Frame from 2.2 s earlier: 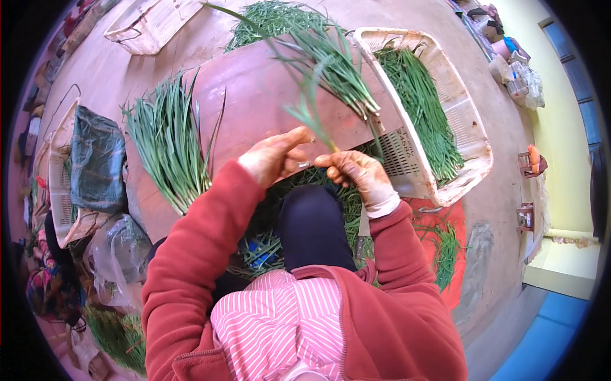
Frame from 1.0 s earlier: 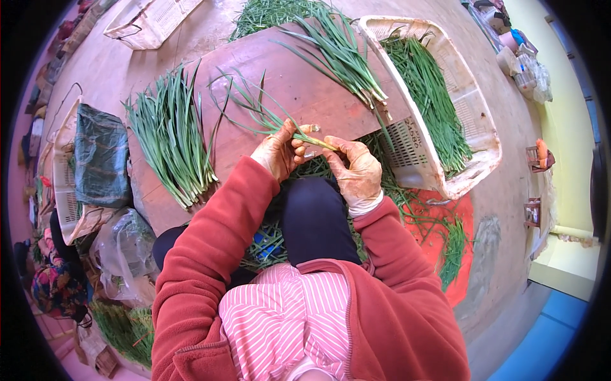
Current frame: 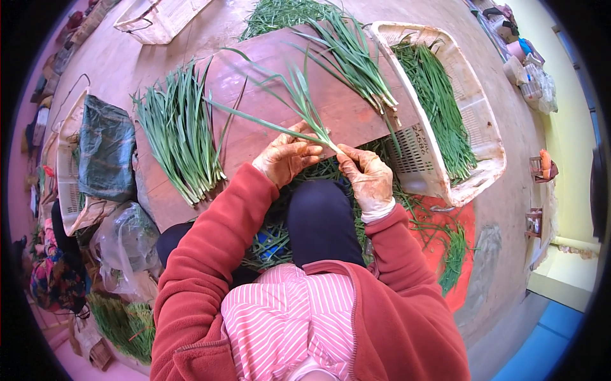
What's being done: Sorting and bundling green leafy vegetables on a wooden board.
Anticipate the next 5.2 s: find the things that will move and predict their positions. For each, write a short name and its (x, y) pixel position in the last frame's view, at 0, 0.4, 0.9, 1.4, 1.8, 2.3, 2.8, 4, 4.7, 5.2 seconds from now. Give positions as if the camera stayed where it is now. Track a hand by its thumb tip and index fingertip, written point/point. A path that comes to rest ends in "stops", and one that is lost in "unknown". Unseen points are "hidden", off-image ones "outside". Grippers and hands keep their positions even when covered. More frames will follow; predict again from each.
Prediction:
bunch of green garlic chives: (304, 110) (283, 106) (276, 115) (278, 110) (259, 105) (276, 90) (249, 112) (253, 109) (279, 112) (278, 110)
left hand: (304, 138)/(316, 121) (307, 144)/(318, 129) (301, 133)/(315, 131) (318, 140)/(327, 136) (295, 115)/(303, 112) (320, 105)/(326, 115) (276, 114)/(287, 117) (278, 119)/(284, 122) (297, 123)/(313, 128) (298, 127)/(312, 128)
right hand: (342, 158)/(344, 150) (338, 164)/(339, 155) (359, 154)/(344, 159) (327, 155)/(330, 152) (379, 176)/(382, 178) (333, 139)/(331, 137) (319, 139)/(309, 148) (399, 106)/(408, 108) (336, 157)/(341, 154) (313, 148)/(310, 150)

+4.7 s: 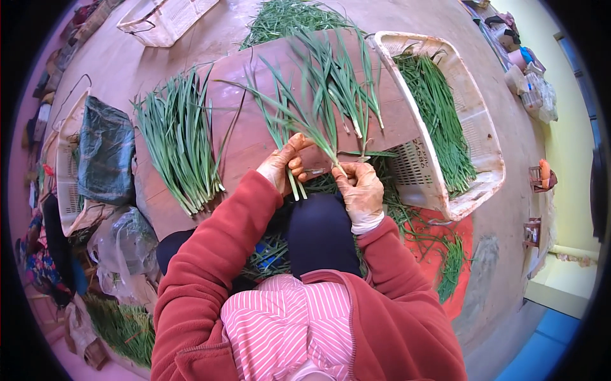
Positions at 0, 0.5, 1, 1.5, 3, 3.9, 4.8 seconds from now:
bunch of green garlic chives: (278, 126) (277, 124) (258, 114) (272, 117) (287, 110) (273, 109) (267, 105)
green garlic chive stalk: (327, 110) (327, 110) (327, 110) (327, 110) (304, 118) (292, 126) (287, 123)
left hand: (296, 138)/(312, 142) (297, 142)/(311, 143) (284, 123)/(295, 126) (296, 130)/(304, 137) (309, 135)/(311, 143) (301, 132)/(309, 139) (294, 129)/(305, 135)
right hand: (335, 173)/(340, 170) (312, 164)/(308, 165) (360, 186)/(371, 177) (324, 153)/(306, 179) (323, 163)/(329, 153) (330, 164)/(336, 160) (355, 177)/(365, 176)

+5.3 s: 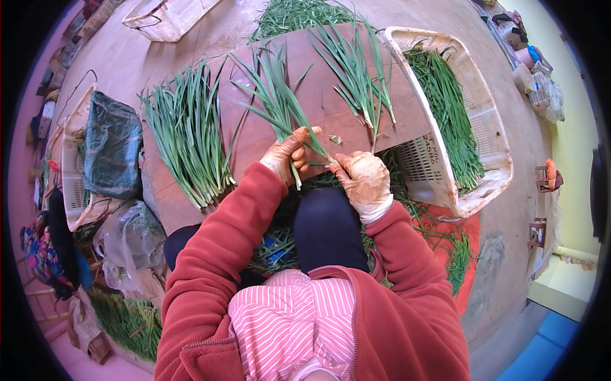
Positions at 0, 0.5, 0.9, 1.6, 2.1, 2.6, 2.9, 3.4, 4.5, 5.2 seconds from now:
bunch of green garlic chives: (282, 103) (274, 108) (270, 108) (283, 106) (281, 101) (273, 99) (290, 102) (280, 101) (278, 105) (276, 107)
green garlic chive stalk: (301, 119) (299, 125) (293, 123) (319, 113) hidden hidden hidden hidden hidden hidden
small clump of garlic chives: (353, 81) (353, 81) (353, 81) (353, 81) (353, 81) (335, 85) (305, 104) (296, 107) (295, 114) (291, 118)
left hand: (302, 128)/(316, 131) (307, 133)/(315, 137) (300, 128)/(306, 132) (314, 127)/(327, 133) (309, 126)/(316, 130) (311, 122)/(321, 119) (321, 130)/(327, 120) (318, 129)/(325, 132) (304, 132)/(312, 124) (298, 142)/(307, 130)
right hand: (334, 166)/(341, 162) (341, 163)/(346, 166) (376, 183)/(388, 169) (340, 137)/(319, 165) (333, 140)/(338, 143) (358, 140)/(351, 140) (340, 159)/(342, 152) (357, 161)/(361, 162) (338, 154)/(331, 155) (316, 159)/(316, 158)

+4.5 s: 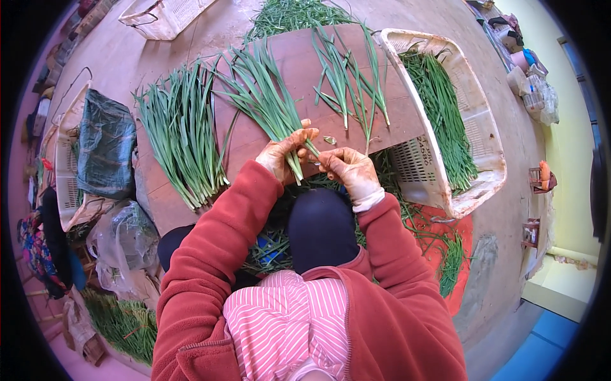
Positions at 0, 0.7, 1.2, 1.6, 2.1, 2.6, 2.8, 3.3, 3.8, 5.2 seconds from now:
bunch of green garlic chives: (272, 105) (271, 107) (268, 109) (264, 110) (245, 108) (255, 108) (274, 110) (265, 105) (259, 108) (270, 107)
small clump of garlic chives: (289, 114) (285, 118) (283, 120) (282, 129) hidden hidden hidden hidden hidden hidden
green garlic chive stalk: (336, 81) (336, 81) (336, 81) (336, 81) (336, 81) (304, 103) (299, 103) (285, 108) (279, 110) (292, 111)
left hand: (298, 132)/(306, 124) (292, 142)/(301, 130) (294, 147)/(301, 134) (300, 148)/(301, 140) (276, 132)/(281, 132) (297, 134)/(306, 133) (310, 137)/(320, 137) (300, 133)/(307, 127) (294, 140)/(305, 137) (305, 138)/(314, 133)
right hand: (332, 155)/(325, 155) (310, 159)/(309, 159) (313, 157)/(314, 159) (353, 171)/(354, 171) (383, 170)/(386, 171) (329, 159)/(322, 168) (319, 167)/(320, 163) (354, 176)/(354, 174) (316, 168)/(322, 165) (316, 166)/(317, 163)

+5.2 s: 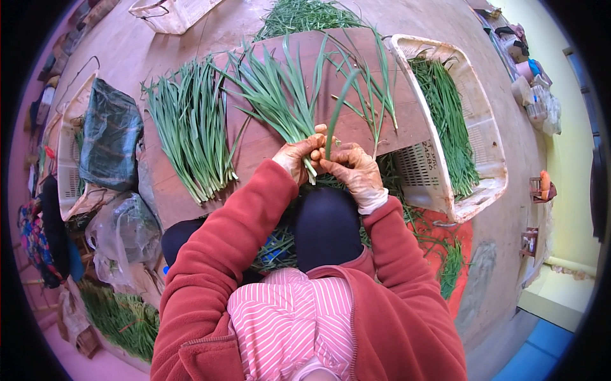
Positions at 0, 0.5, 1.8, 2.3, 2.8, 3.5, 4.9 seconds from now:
bunch of green garlic chives: (284, 105) (282, 103) (286, 102) (269, 99) (278, 104) (278, 105) (271, 99)
thin garlic chive stalk: (369, 109) (369, 109) (312, 116) (302, 119) (309, 118) hidden hidden
left hand: (316, 137)/(325, 133) (314, 131)/(321, 124) (316, 135)/(323, 133) (305, 127)/(308, 126) (311, 139)/(321, 142) (309, 144)/(313, 137) (296, 137)/(304, 128)
right hand: (327, 165)/(327, 162) (377, 186)/(380, 182) (333, 172)/(341, 171) (371, 181)/(373, 175) (317, 167)/(318, 170) (313, 171)/(324, 167) (327, 154)/(328, 150)

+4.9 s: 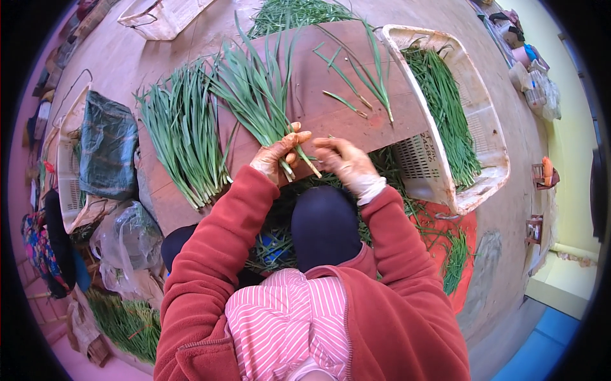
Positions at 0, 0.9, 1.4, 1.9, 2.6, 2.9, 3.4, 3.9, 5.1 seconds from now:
bunch of green garlic chives: (260, 100) (256, 94) (279, 105) (244, 107) (262, 99) (261, 99) (255, 107) (260, 105) (265, 96)
green garlic chive stalk: (380, 90) (381, 85) (306, 108) (263, 109) (275, 92) (274, 99) (273, 113) (279, 109) hidden
left hand: (288, 137)/(296, 127) (278, 127)/(286, 126) (304, 143)/(314, 137) (295, 136)/(301, 132) (309, 130)/(310, 135) (306, 131)/(317, 132) (295, 142)/(300, 133) (294, 142)/(306, 139) (301, 146)/(309, 145)
right hand: (320, 152)/(321, 148) (384, 112)/(394, 114) (325, 166)/(320, 170) (350, 177)/(356, 183) (329, 151)/(334, 154) (331, 156)/(334, 153) (325, 150)/(322, 151) (316, 157)/(312, 158) (306, 134)/(310, 134)

